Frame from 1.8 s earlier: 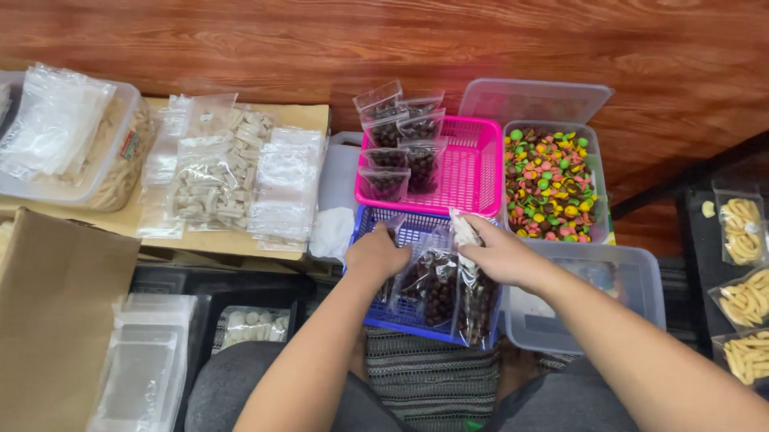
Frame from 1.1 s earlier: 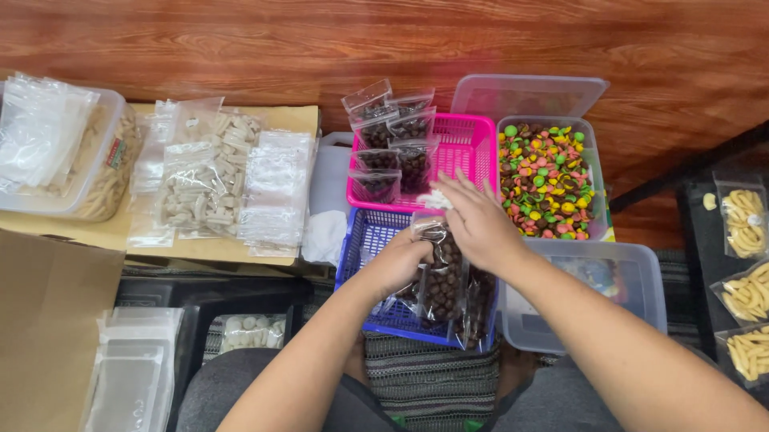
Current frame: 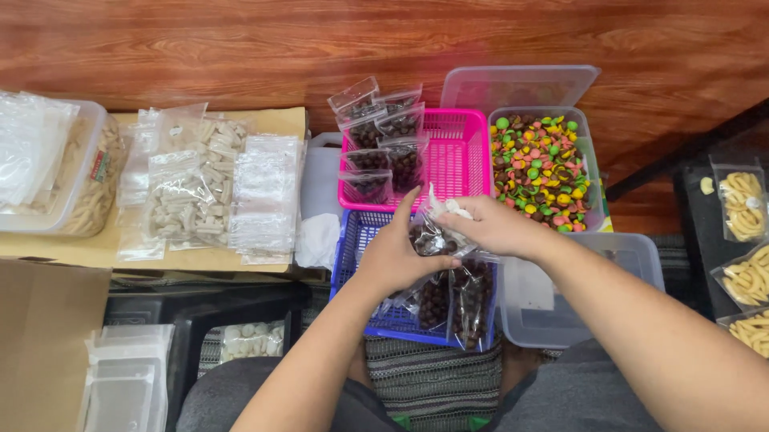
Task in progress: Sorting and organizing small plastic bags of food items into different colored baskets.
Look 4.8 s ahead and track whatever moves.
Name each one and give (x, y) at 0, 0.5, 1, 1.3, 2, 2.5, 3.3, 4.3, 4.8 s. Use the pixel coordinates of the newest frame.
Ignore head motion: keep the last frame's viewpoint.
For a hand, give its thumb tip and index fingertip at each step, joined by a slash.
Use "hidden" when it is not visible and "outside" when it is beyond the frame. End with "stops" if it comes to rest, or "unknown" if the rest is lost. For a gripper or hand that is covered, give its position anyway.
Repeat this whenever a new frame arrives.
crumpled white tissue: (449, 209) (462, 206) (473, 209) (484, 196) (485, 201) (475, 193) (448, 203) (424, 246) (491, 168)
clear bag of chocolate balls: (430, 244) (421, 243) (416, 245) (415, 242) (420, 240) (422, 241) (420, 239) (383, 193) (434, 169)
left hand: (457, 265)/(419, 188) (454, 230)/(428, 205) (443, 215)/(428, 203) (440, 214)/(424, 202) (446, 218)/(431, 203) (438, 216)/(423, 202) (442, 211)/(429, 200) (343, 162)/(355, 156) (419, 163)/(417, 151)
right hand: (441, 217)/(440, 231) (445, 217)/(440, 215) (454, 191)/(459, 210) (467, 165)/(467, 184) (466, 218)/(458, 203) (453, 201)/(455, 193) (451, 203)/(433, 206) (435, 251)/(420, 230) (464, 158)/(466, 158)

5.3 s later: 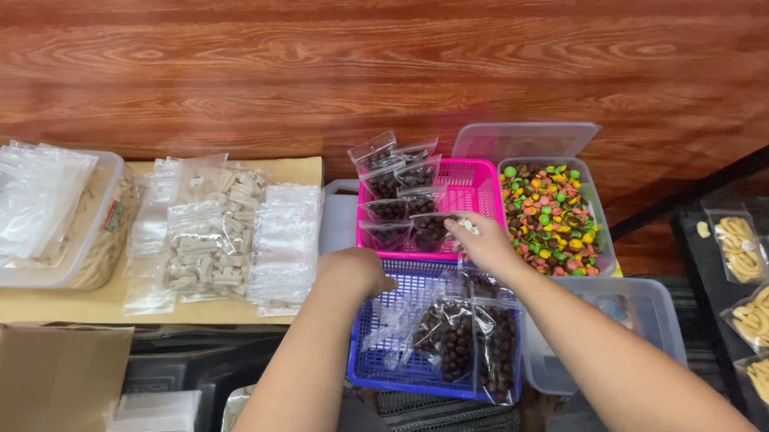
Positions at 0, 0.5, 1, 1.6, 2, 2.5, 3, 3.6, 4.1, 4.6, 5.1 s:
crumpled white tissue: (467, 227) (458, 219) (476, 254) (473, 249) (497, 210) (501, 229) (505, 250) (490, 258) (494, 254) (486, 234) (482, 229)
clear bag of chocolate balls: (483, 286) (483, 286) (482, 288) (469, 277) (449, 246) (460, 277) (445, 286) (467, 273) (464, 264) (451, 295) (446, 296)
left hand: (398, 284)/(367, 275) (404, 296)/(367, 278) (419, 310)/(382, 281) (437, 296)/(424, 253) (476, 257)/(464, 231) (479, 263)/(492, 226) (479, 265)/(478, 248) (497, 310)/(478, 218) (485, 299)/(477, 220) (496, 280)/(495, 229) (480, 236)/(495, 244)
right hand: (448, 223)/(450, 220) (437, 225)/(447, 209) (477, 282)/(468, 253) (465, 261)/(451, 252) (474, 218)/(466, 204) (466, 225)/(456, 199) (483, 267)/(481, 244) (478, 235)/(474, 215) (498, 241)/(477, 209) (495, 219)/(490, 207) (480, 244)/(474, 213)

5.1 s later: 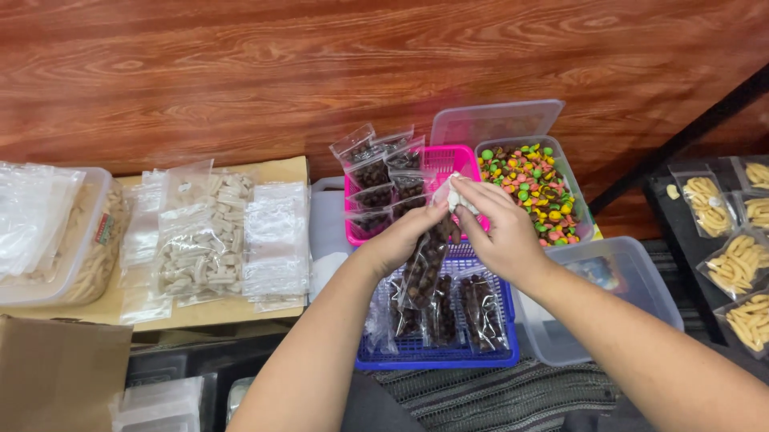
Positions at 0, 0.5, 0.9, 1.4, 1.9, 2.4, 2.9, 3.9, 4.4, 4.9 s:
crumpled white tissue: (459, 196) (467, 199) (479, 210) (452, 234) (452, 234) (440, 227) (482, 279) (525, 298) (527, 291) (527, 271)
clear bag of chocolate balls: (429, 254) (432, 261) (435, 270) (427, 266) (428, 267) (433, 267) (419, 235) (424, 235) (429, 233) (419, 234)
left hand: (457, 201)/(473, 211) (458, 191)/(476, 194) (471, 193)/(486, 210) (461, 190)/(469, 214) (462, 191)/(465, 221) (444, 182)/(464, 210) (421, 157)/(444, 199) (419, 163)/(449, 195) (431, 164)/(461, 194) (419, 165)/(459, 194)
right hand: (459, 210)/(450, 180) (462, 214)/(458, 191) (469, 221)/(474, 193) (449, 238)/(445, 215) (451, 242)/(449, 217) (448, 232)/(442, 204) (491, 273)/(471, 266) (511, 314)/(517, 284) (510, 301)/(519, 278) (505, 278)/(515, 264)

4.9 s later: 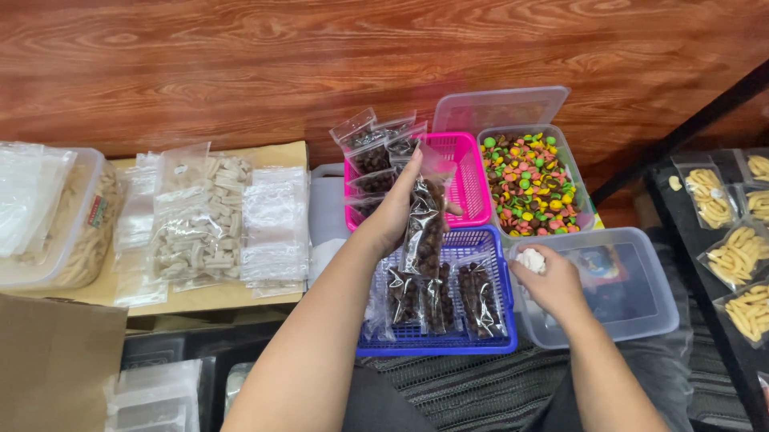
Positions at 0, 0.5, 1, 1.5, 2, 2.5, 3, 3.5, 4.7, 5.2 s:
crumpled white tissue: (531, 259) (491, 230) (404, 257) (443, 178) (469, 206) (480, 176) (529, 150) (483, 132) (479, 141) (475, 131)
clear bag of chocolate balls: (425, 218) (422, 235) (400, 214) (408, 229) (399, 246) (426, 194) (475, 167) (464, 162) (448, 139) (455, 144)
left hand: (428, 146)/(466, 178) (435, 165)/(457, 170) (387, 161)/(403, 159) (421, 154)/(453, 195) (445, 230)/(427, 212) (414, 276)/(380, 229) (409, 258)/(376, 226) (421, 243)/(388, 223) (425, 260)/(400, 245) (423, 264)/(400, 247)
right hand: (509, 265)/(518, 252) (479, 223)/(485, 194) (400, 263)/(409, 220) (433, 179)/(429, 158) (436, 210)/(443, 203) (465, 176)/(467, 167) (510, 146)/(518, 146) (493, 141)/(486, 135) (475, 142)/(474, 115) (477, 136)/(478, 104)

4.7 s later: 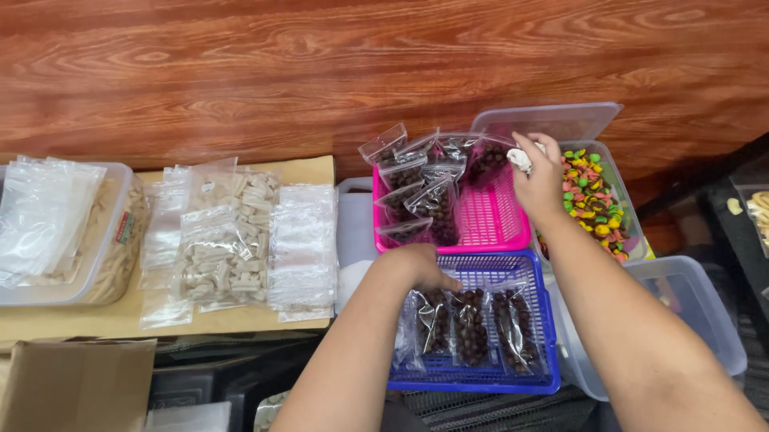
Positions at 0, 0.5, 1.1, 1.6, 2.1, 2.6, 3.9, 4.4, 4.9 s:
crumpled white tissue: (519, 160) (514, 148) (452, 279) (448, 264) (498, 259) (521, 259) (494, 250) (499, 224) (504, 235)
clear bag of chocolate balls: (431, 320) (431, 320) (431, 320) (428, 318) (452, 297) (459, 279) (449, 289) (448, 295) (450, 270)
crumpled empty clear plastic bag: (407, 338) (407, 338) (407, 338) (407, 338) (417, 317) (443, 323) (461, 317) (462, 322) (467, 313)
left hand: (463, 293)/(434, 272) (462, 298)/(434, 274) (442, 295)/(421, 278) (442, 285)/(419, 276) (441, 282)/(436, 259) (477, 228)/(480, 231) (489, 218)/(492, 247) (525, 230)/(505, 271) (467, 195)/(483, 207)
right hand: (515, 161)/(515, 132) (516, 153)/(520, 120) (439, 289)/(461, 286) (440, 278)/(449, 270) (467, 253)/(471, 247) (508, 235)/(499, 232) (495, 254)/(498, 234) (488, 247)/(486, 224) (510, 249)/(513, 230)

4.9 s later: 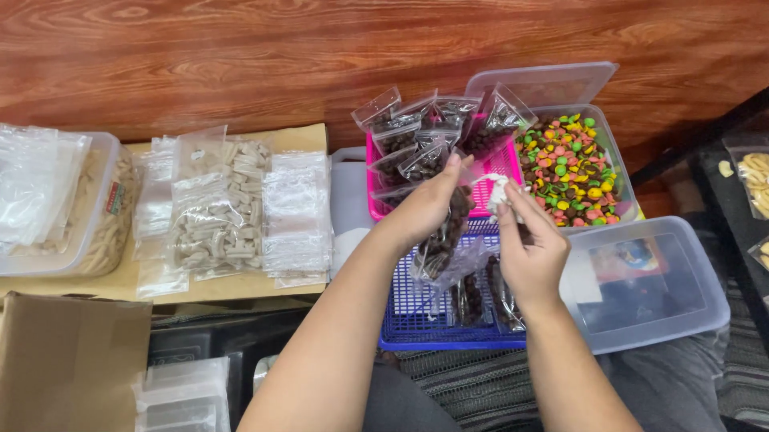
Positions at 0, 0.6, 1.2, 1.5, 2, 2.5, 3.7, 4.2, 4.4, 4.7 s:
crumpled white tissue: (496, 192) (435, 232) (459, 243) (460, 227) (482, 184) (492, 181) (548, 216) (540, 122) (527, 110) (535, 130)
clear bag of chocolate balls: (443, 230) (437, 187) (426, 199) (446, 208) (445, 244) (447, 231) (497, 199) (495, 130) (488, 129) (469, 159)
left hand: (459, 150)/(476, 165) (412, 140)/(447, 140) (381, 144)/(418, 137) (429, 140)/(464, 163) (472, 166)/(482, 200) (476, 172)/(473, 199) (470, 185)/(459, 177) (463, 227)/(447, 215) (459, 231)/(443, 218) (447, 238)/(433, 221)
right hand: (503, 205)/(506, 186) (433, 258)/(420, 245) (459, 267)/(447, 259) (453, 248)/(448, 235) (471, 200)/(469, 190) (497, 191)/(497, 180) (543, 176)/(547, 174) (527, 110)/(527, 103) (509, 112)/(513, 102) (519, 133)/(528, 117)

